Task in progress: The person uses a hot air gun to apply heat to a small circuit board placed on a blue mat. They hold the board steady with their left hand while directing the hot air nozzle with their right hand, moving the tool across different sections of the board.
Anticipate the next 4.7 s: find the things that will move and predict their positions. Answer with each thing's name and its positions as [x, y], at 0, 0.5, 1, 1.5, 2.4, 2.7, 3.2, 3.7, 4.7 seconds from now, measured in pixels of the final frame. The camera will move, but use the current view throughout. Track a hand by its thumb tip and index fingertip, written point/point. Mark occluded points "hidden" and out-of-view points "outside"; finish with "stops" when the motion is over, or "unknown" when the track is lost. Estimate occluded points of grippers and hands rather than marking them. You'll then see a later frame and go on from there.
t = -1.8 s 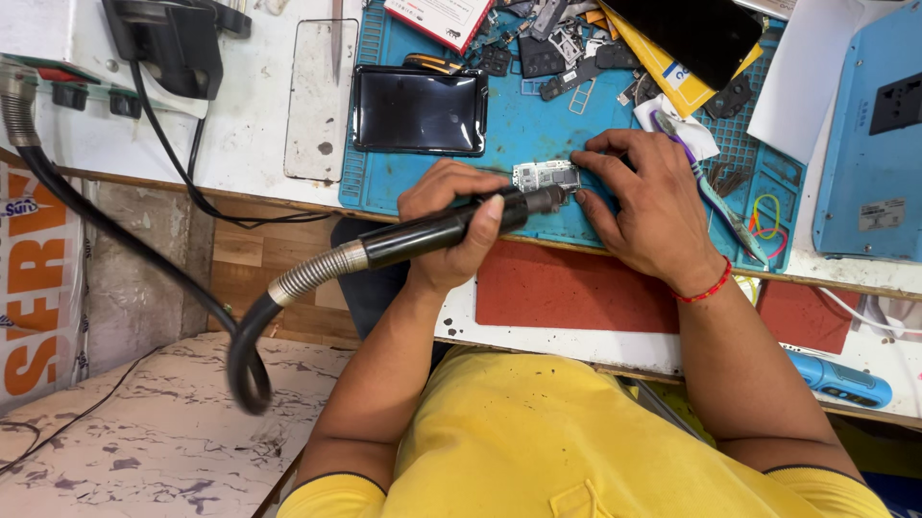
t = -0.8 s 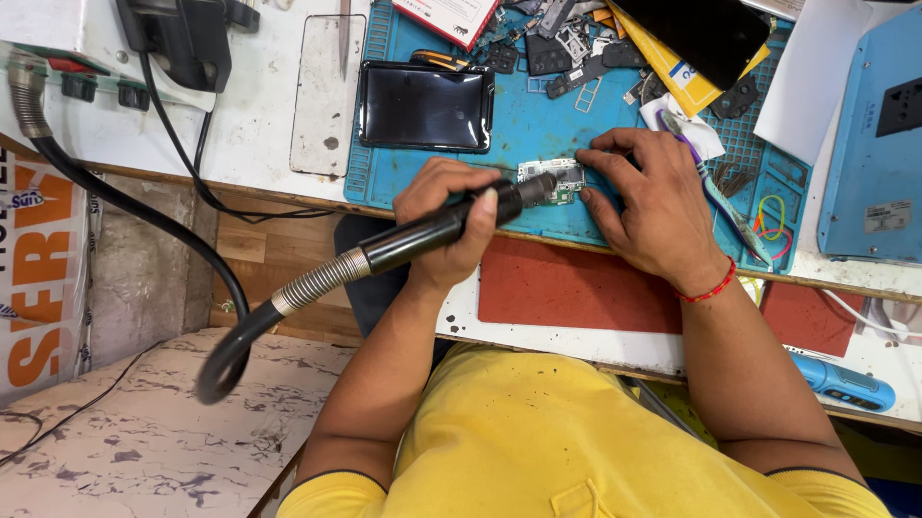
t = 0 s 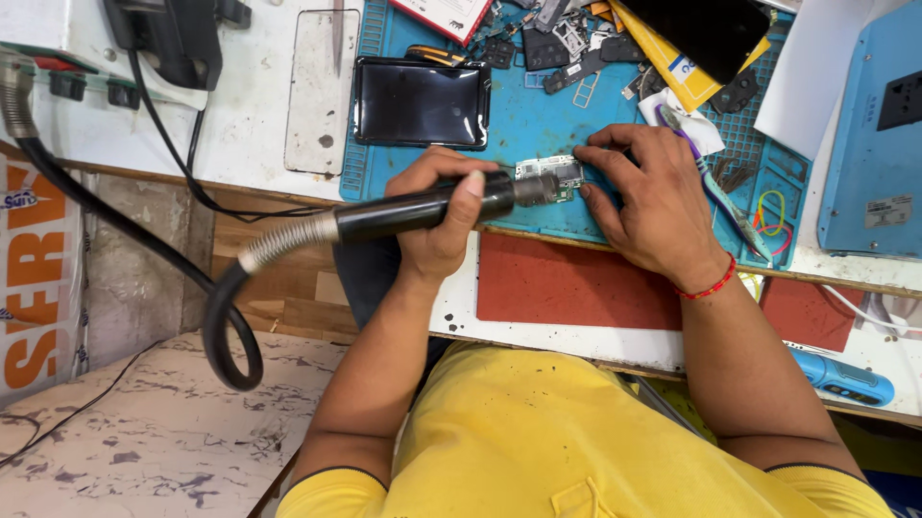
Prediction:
left hand: [478, 177]/[483, 170] [467, 169]/[467, 157] [469, 180]/[474, 166] [473, 171]/[474, 158] [475, 172]/[474, 159] [477, 168]/[479, 157] [477, 171]/[481, 160] [486, 176]/[487, 167] [482, 169]/[480, 153]

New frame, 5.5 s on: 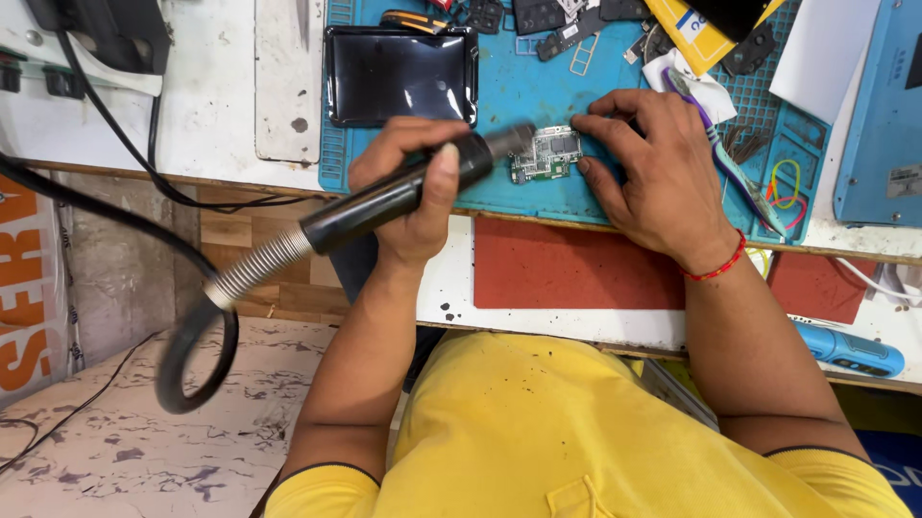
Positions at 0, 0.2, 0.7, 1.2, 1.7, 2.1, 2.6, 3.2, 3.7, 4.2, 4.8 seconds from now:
black hot air gun: [379, 206] [385, 203] [386, 199] [394, 204] [390, 208] [388, 201] [395, 197] [399, 202] [403, 196] [409, 201] [409, 201]
left hand: [460, 159]/[462, 144] [468, 161]/[466, 146] [469, 156]/[465, 139] [472, 167]/[473, 151] [479, 167]/[473, 148] [480, 166]/[473, 142] [482, 164]/[474, 137] [488, 168]/[483, 145] [488, 168]/[482, 138] [495, 171]/[489, 144] [496, 169]/[487, 142]

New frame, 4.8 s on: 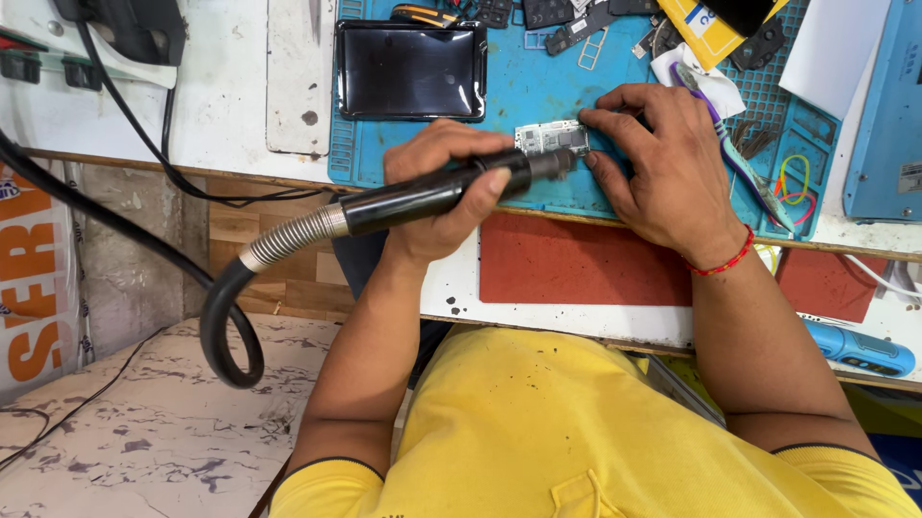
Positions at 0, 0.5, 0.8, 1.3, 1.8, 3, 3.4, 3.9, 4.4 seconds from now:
black hot air gun: [418, 196] [411, 202] [408, 197] [409, 199] [409, 200] [398, 194] stops
left hand: [504, 165]/[495, 138] [501, 172]/[493, 148] [491, 164]/[484, 144] [493, 165]/[489, 147] [488, 162]/[482, 142] [477, 161]/[475, 143] [483, 161]/[481, 146] [474, 157]/[471, 139] [472, 150]/[467, 134]
right hand: [593, 159]/[587, 118] [590, 159]/[587, 119] [592, 156]/[587, 116] [590, 157]/[584, 117] [592, 156]/[587, 114] [589, 176]/[583, 123] [587, 182]/[576, 128] [587, 173]/[586, 118] [588, 170]/[589, 115]

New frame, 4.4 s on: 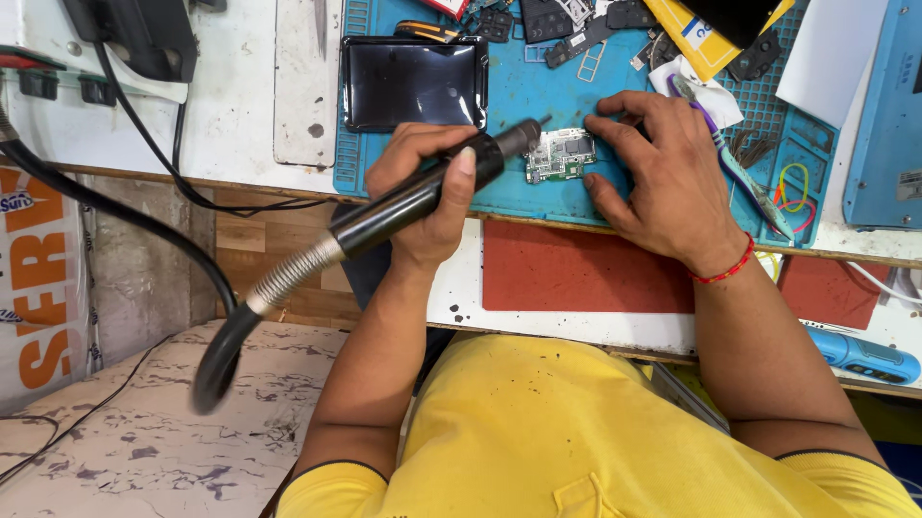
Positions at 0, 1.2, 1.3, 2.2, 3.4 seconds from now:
left hand: [475, 161]/[471, 145] [480, 173]/[478, 158] [478, 168]/[474, 154] [486, 170]/[484, 153] [493, 173]/[487, 153]
right hand: [591, 179]/[592, 125] [609, 167]/[590, 126] [609, 170]/[589, 123] [593, 183]/[590, 127] [595, 172]/[593, 129]

